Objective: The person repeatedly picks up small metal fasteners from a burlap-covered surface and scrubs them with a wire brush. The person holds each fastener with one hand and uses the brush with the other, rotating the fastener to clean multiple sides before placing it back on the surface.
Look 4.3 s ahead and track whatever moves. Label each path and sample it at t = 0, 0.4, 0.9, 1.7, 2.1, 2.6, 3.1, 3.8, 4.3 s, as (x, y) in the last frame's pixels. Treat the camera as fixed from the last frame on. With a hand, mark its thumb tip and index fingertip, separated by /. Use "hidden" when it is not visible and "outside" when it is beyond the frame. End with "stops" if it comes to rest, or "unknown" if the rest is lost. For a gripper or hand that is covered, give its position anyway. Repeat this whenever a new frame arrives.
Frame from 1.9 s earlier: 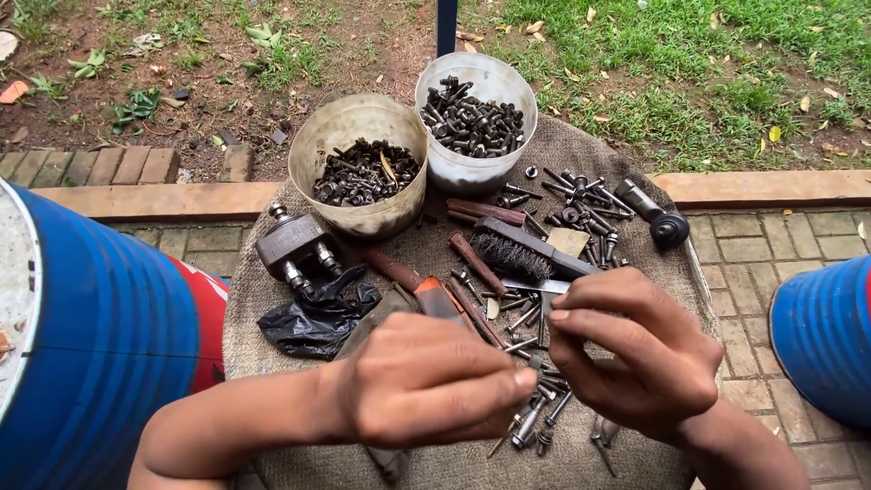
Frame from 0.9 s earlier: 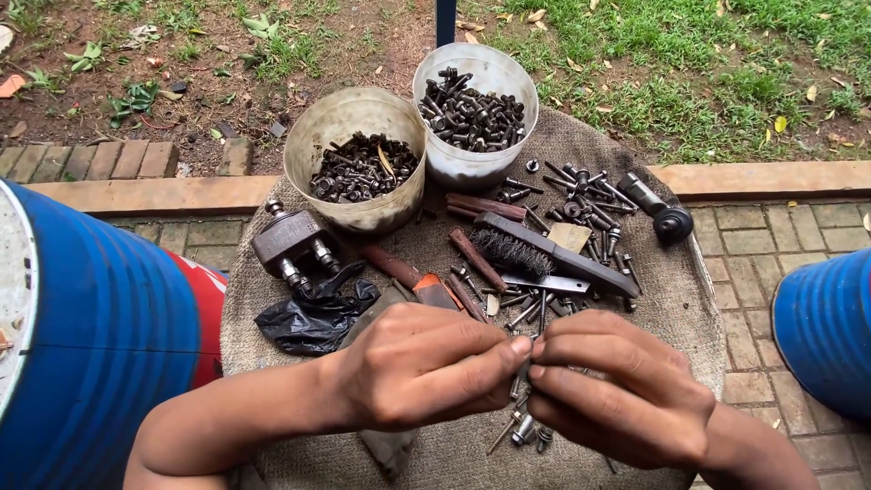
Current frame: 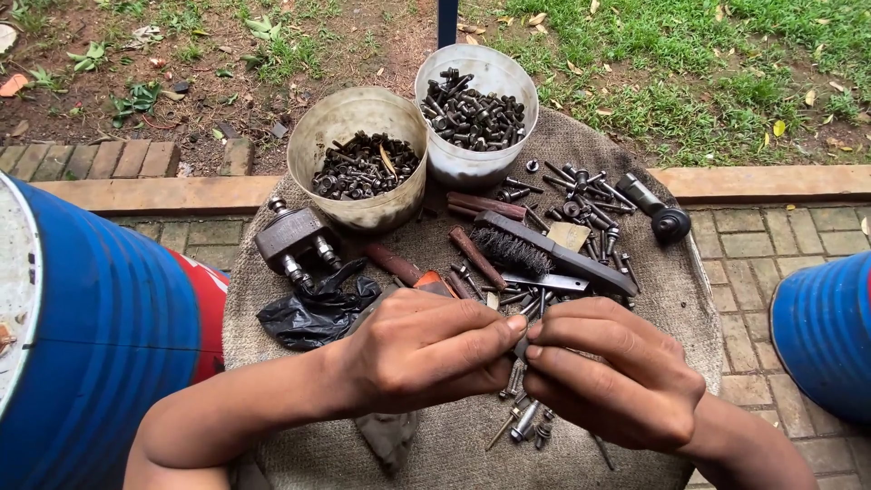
small grey piece of sandpaper: (521, 346) (518, 358) (545, 346) (523, 329) (530, 334) (535, 326) (543, 329) (543, 312) (543, 314)
left hand: (510, 368)/(512, 324) (515, 369)/(514, 325) (517, 370)/(525, 333) (511, 356)/(533, 338) (512, 356)/(531, 338) (509, 343)/(527, 315) (516, 346)/(538, 316) stops
right hand: (527, 380)/(533, 350) (522, 395)/(525, 365) (545, 367)/(558, 336) (528, 360)/(522, 348) (531, 346)/(534, 359) (545, 350)/(539, 332) (538, 334)/(542, 334) (534, 327)/(563, 321) (538, 319)/(572, 316)

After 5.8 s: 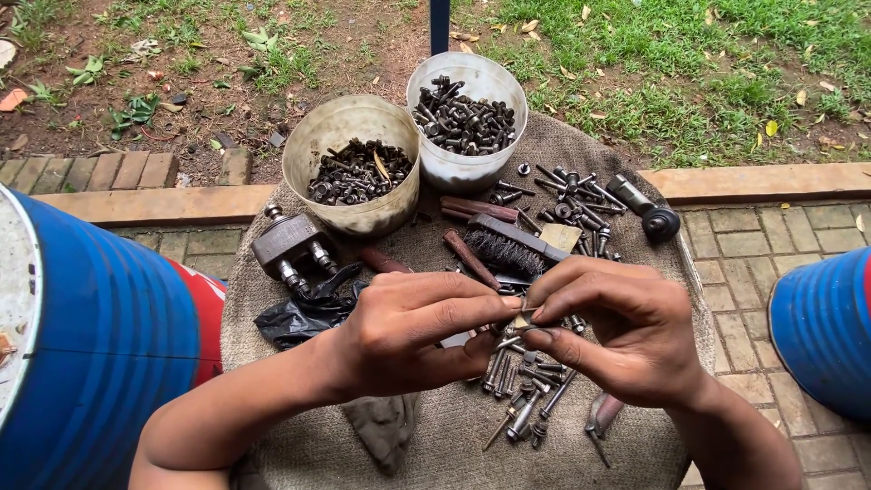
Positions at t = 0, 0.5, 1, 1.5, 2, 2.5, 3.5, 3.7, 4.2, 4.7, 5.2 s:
small grey piece of sandpaper: (523, 321) (531, 314) (529, 318) (514, 327) (507, 320) (502, 317) (521, 329) (522, 346) (517, 352) (511, 337) (507, 313)
small dark metal fastener: (501, 331) (499, 328) (498, 328) (498, 339) (491, 338) (489, 331) (498, 356) (496, 353) (502, 364) (498, 352) (498, 350)
left hand: (501, 330)/(511, 306) (499, 328)/(512, 306) (504, 335)/(512, 303) (493, 341)/(508, 313) (493, 342)/(495, 308) (495, 346)/(492, 297) (496, 357)/(508, 335) (499, 357)/(507, 331) (505, 364)/(510, 335) (496, 356)/(504, 320) (491, 338)/(497, 296)
right hand: (529, 339)/(538, 324) (536, 334)/(545, 310) (534, 342)/(532, 316) (519, 357)/(519, 335) (516, 360)/(510, 328) (504, 359)/(502, 330) (519, 343)/(525, 328) (529, 374)/(534, 349) (522, 401)/(518, 369) (522, 370)/(515, 352) (510, 359)/(503, 333)

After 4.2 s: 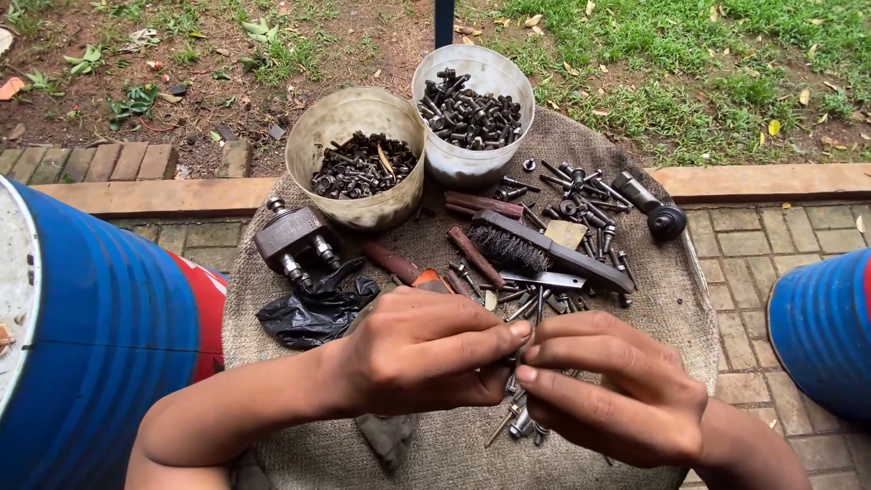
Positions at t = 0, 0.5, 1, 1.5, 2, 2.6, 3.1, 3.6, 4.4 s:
small grey piece of sandpaper: (525, 348) (519, 333) (515, 309) (518, 301) (518, 318) (518, 340) (522, 322) (513, 320) (514, 313)
small dark metal fastener: (510, 361) (507, 349) (507, 346) (507, 344) (507, 341) (504, 348) (504, 330) stops
left hand: (513, 361)/(520, 331) (504, 352)/(513, 316) (499, 334)/(506, 292) (506, 332)/(516, 309) (506, 357)/(520, 309) (512, 352)/(522, 317) (505, 330)/(510, 304) (499, 341)/(502, 298) (502, 341)/(502, 298)
right hand: (529, 398)/(526, 366) (531, 367)/(524, 349) (518, 355)/(511, 329) (521, 316)/(525, 304) (508, 355)/(512, 326) (520, 362)/(505, 346) (535, 362)/(531, 341) (522, 365)/(513, 341) (517, 361)/(511, 337)

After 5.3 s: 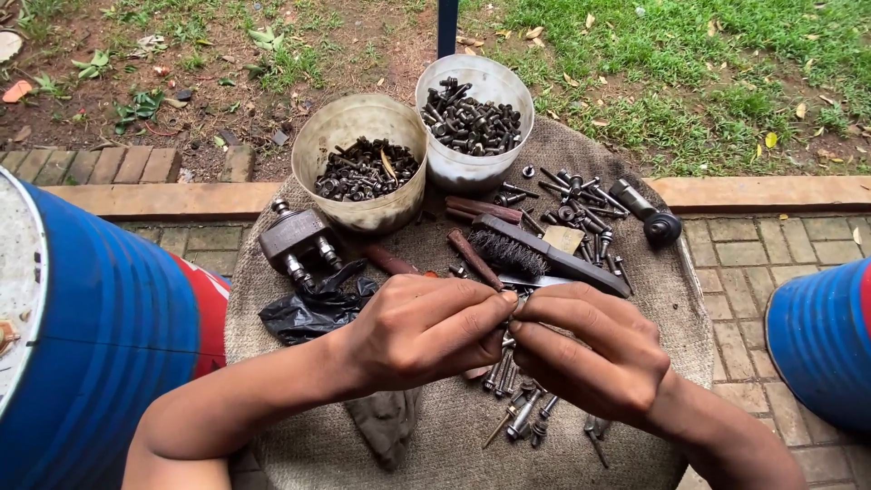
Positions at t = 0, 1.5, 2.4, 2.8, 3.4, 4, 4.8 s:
left hand: (501, 341)/(507, 296) (502, 336)/(513, 311) (503, 348)/(517, 314) (505, 349)/(515, 313) (497, 355)/(515, 307) (500, 347)/(511, 302) (505, 317)/(508, 301)
right hand: (515, 352)/(517, 325) (543, 341)/(535, 326) (520, 327)/(542, 332) (520, 322)/(547, 329) (516, 318)/(542, 325) (509, 321)/(534, 328) (511, 308)/(520, 310)

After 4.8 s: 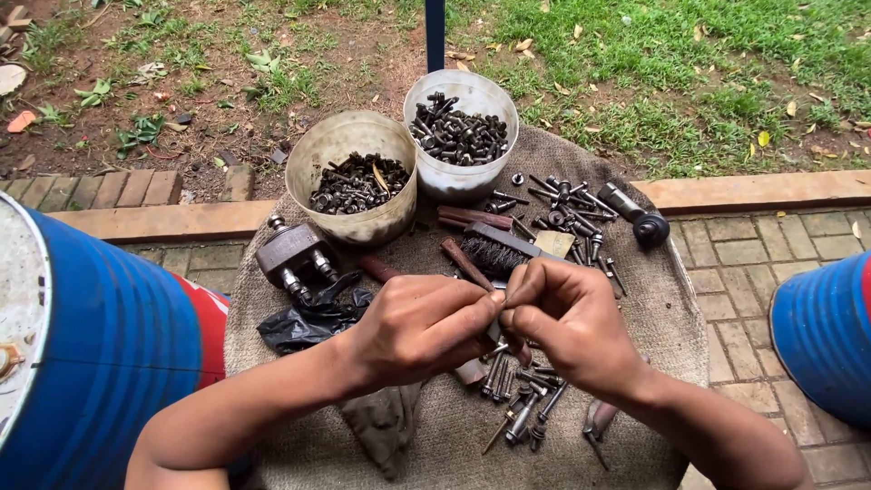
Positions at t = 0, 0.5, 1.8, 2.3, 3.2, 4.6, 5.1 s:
small grey piece of sandpaper: (497, 323) (503, 316) (503, 315) (513, 312) (509, 332) (499, 310) (500, 303)
small dark metal fastener: hidden hidden (488, 330) (484, 313) (496, 344) hidden hidden
left hand: (493, 322)/(496, 306) (496, 338)/(496, 300) (489, 329)/(492, 305) (483, 316)/(487, 288) (490, 353)/(506, 320) (480, 313)/(488, 296) (481, 302)/(485, 291)
right hand: (502, 314)/(510, 315) (503, 305)/(524, 317) (511, 370)/(511, 351) (530, 320)/(528, 306) (500, 349)/(504, 325) (502, 307)/(497, 301) (497, 305)/(500, 285)

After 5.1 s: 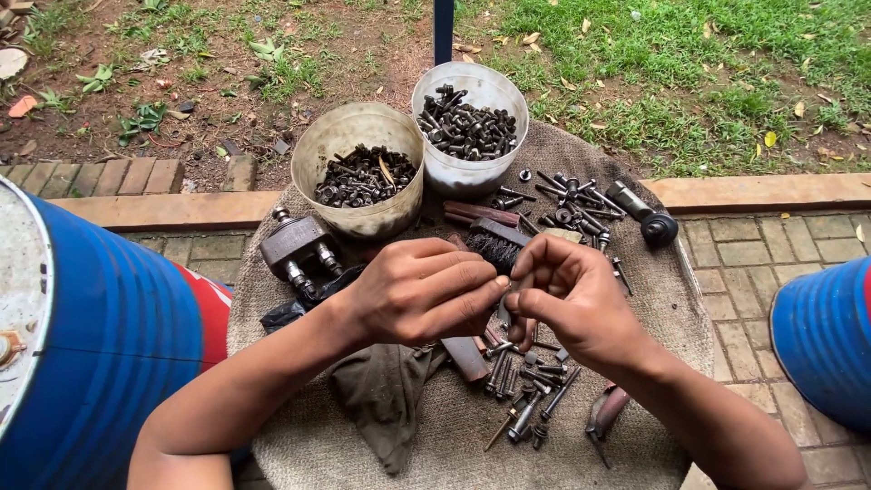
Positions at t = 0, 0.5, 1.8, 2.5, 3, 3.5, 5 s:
small grey piece of sandpaper: (508, 301) (507, 300) (503, 286) (493, 319) (491, 322) (492, 329) (497, 343)
small dark metal fastener: hidden hidden (493, 294) (485, 330) (482, 328) (485, 332) (489, 348)
left hand: (491, 300)/(495, 289) (483, 291)/(490, 290) (482, 285)/(497, 277) (479, 321)/(492, 320) (478, 324)/(485, 326) (478, 323)/(489, 329) (475, 336)/(491, 349)
right hand: (505, 302)/(508, 282) (508, 288)/(514, 269) (507, 276)/(516, 265) (500, 313)/(500, 304) (493, 321)/(506, 311) (499, 324)/(508, 318) (499, 346)/(519, 329)

